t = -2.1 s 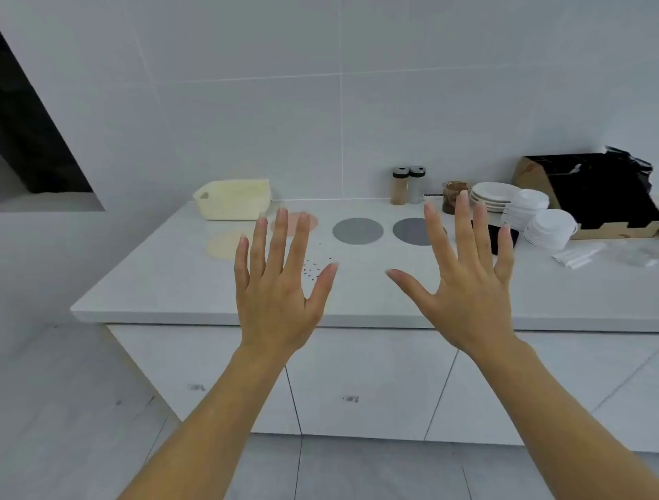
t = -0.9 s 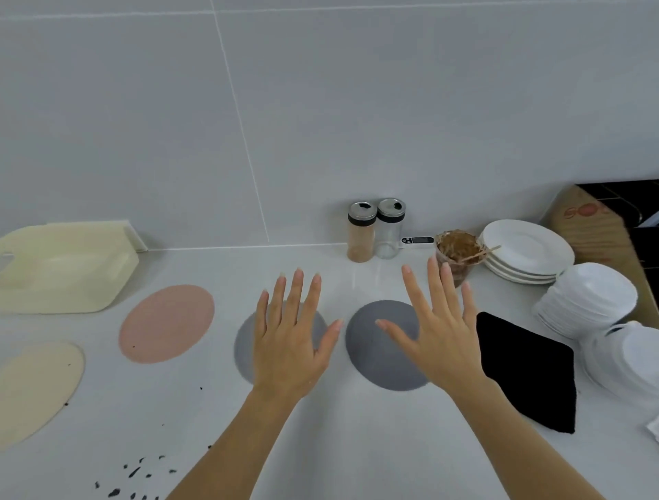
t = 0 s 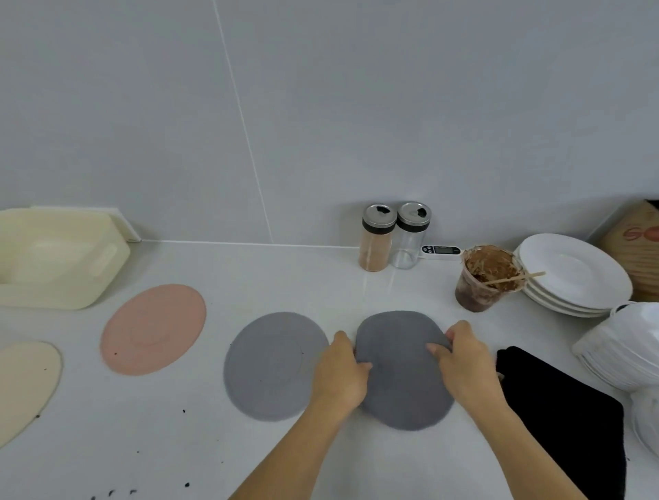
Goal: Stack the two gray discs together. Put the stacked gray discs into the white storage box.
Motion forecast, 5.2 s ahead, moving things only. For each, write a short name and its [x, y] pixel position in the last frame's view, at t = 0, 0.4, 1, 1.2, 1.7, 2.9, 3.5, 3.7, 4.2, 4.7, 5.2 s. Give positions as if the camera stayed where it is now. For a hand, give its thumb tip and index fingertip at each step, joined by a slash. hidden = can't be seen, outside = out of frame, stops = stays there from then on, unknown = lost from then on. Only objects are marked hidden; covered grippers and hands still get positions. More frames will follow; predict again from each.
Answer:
dark gray disc: [405, 369] [288, 357] [277, 362] [279, 363] [277, 357] [154, 327] [123, 310] [102, 311] [22, 327] outside outside
pink disc: [153, 329] [153, 329] [153, 329] [153, 329] [153, 329] hidden hidden [111, 284] hidden hidden hidden
left hand: [362, 355]/[353, 354] [251, 355]/[236, 358] [245, 364]/[223, 353] [253, 369]/[223, 353] [243, 366]/[233, 359] [132, 323]/[112, 308] [111, 313]/[98, 306] [96, 321]/[82, 304] outside outside outside
right hand: [432, 340]/[445, 344] [320, 322]/[334, 321] [299, 340]/[328, 323] [297, 343]/[329, 329] [298, 346]/[311, 330] [184, 314]/[211, 305] [159, 305]/[167, 299] [141, 309]/[142, 296] [77, 305]/[87, 288] [23, 362]/[49, 353] [36, 372]/[75, 358]

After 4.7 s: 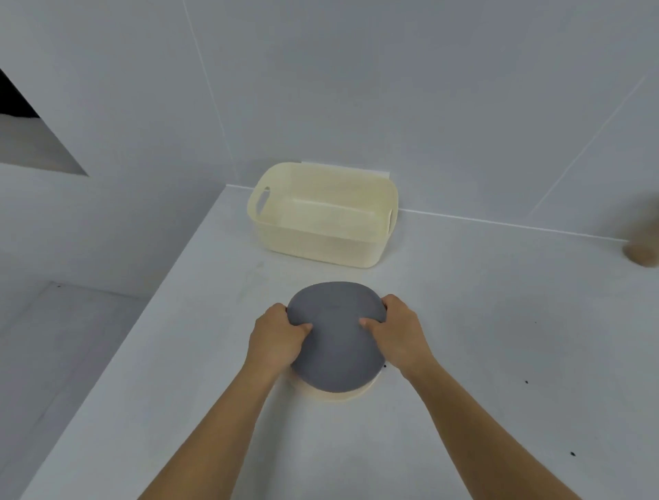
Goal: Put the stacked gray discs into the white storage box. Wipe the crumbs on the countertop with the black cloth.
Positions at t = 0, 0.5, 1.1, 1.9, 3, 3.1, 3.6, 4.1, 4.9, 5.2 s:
dark gray disc: [337, 336] [335, 344] [328, 300] [320, 142] [330, 220] stops
cream disc: [334, 395] [334, 395] [328, 275] hidden hidden hidden hidden hidden hidden hidden
left hand: [304, 321]/[299, 322] [315, 341]/[289, 326] [298, 303]/[292, 292] [294, 135]/[279, 117] [307, 176]/[295, 161] [308, 155]/[291, 133] [364, 220]/[327, 151] [546, 382]/[491, 301] outside outside
right hand: [364, 313]/[372, 306] [358, 323]/[379, 314] [360, 299]/[367, 284] [351, 138]/[369, 120] [346, 180]/[359, 170] [352, 157]/[372, 145] [424, 217]/[501, 137] outside outside outside

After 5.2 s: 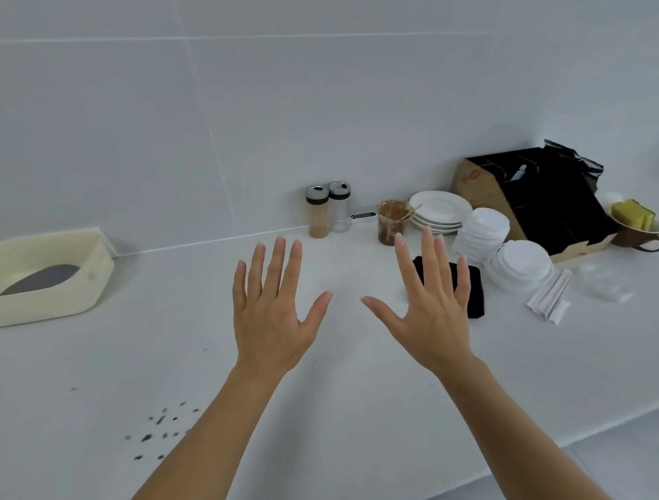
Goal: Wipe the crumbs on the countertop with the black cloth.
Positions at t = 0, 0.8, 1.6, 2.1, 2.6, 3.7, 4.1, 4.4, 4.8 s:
black cloth: [453, 287] [453, 287] [468, 287] [428, 305] [298, 349] [152, 432] [181, 425] [140, 452] outside
dark crumbs: [161, 431] [161, 431] [161, 431] [161, 431] [161, 431] [140, 438] [132, 440] hidden hidden
left hand: [324, 288]/[294, 244] [418, 286]/[395, 263] [402, 282]/[376, 275] [345, 287]/[332, 278] [110, 360]/[120, 345] outside/[16, 449] outside/[11, 454] outside/[21, 455] outside/[26, 444]
right hand: [365, 292]/[401, 236] [459, 315]/[437, 274] [476, 277]/[472, 280] [451, 290]/[449, 290] [298, 340]/[286, 329] [55, 453]/[127, 408] [137, 437]/[167, 409] [107, 457]/[123, 429] [68, 495]/[64, 498]

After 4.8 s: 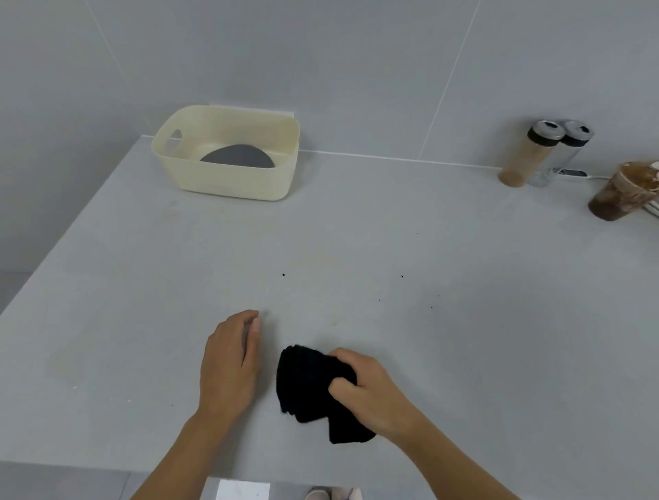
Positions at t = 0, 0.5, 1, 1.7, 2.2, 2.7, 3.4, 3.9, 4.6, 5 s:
black cloth: [322, 391] [474, 251] [394, 294] [245, 403] [344, 252] [209, 341] [190, 213] [146, 261] [105, 377] [209, 414]
left hand: [255, 321]/[261, 315] [281, 291]/[283, 283] [237, 304]/[215, 280] [211, 303]/[211, 277] [162, 282]/[153, 263] [106, 267]/[94, 252] [49, 293]/[38, 269] [19, 301]/[26, 279] [34, 298]/[55, 285] [76, 313]/[94, 299]
right hand: [330, 381]/[318, 379] [472, 249]/[478, 249] [386, 288]/[382, 253] [253, 416]/[236, 396] [333, 238]/[335, 217] [199, 352]/[176, 337] [178, 214]/[166, 194] [119, 269]/[105, 252] [77, 401]/[65, 419] [205, 438]/[183, 465]

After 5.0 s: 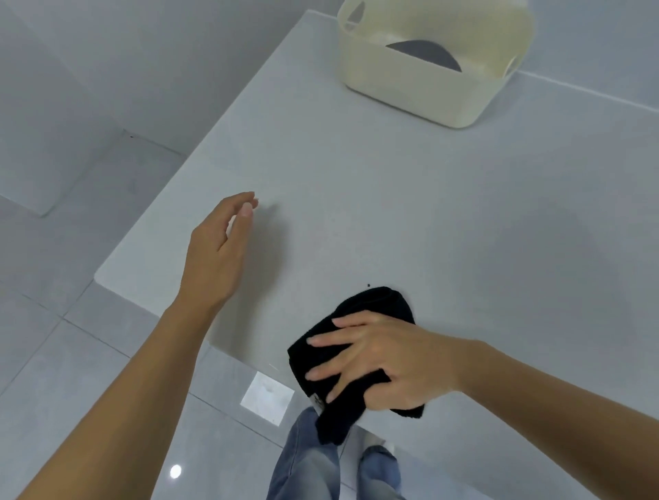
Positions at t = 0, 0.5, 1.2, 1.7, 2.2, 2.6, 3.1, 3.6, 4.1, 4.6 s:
black cloth: [355, 359] [409, 248] [365, 347] [219, 284] [328, 344] [509, 434] outside outside outside outside
left hand: [246, 205]/[257, 194] [234, 189]/[252, 180] [221, 177]/[242, 172] [142, 167]/[160, 159] [334, 300]/[341, 260] [542, 401]/[539, 363] outside outside/[620, 284] outside/[602, 295] outside/[611, 292]
right hand: [360, 389]/[321, 396] [423, 247]/[435, 252] [355, 350]/[317, 335] [148, 303]/[178, 256] [268, 333]/[304, 278] [449, 380]/[473, 350] outside outside outside outside

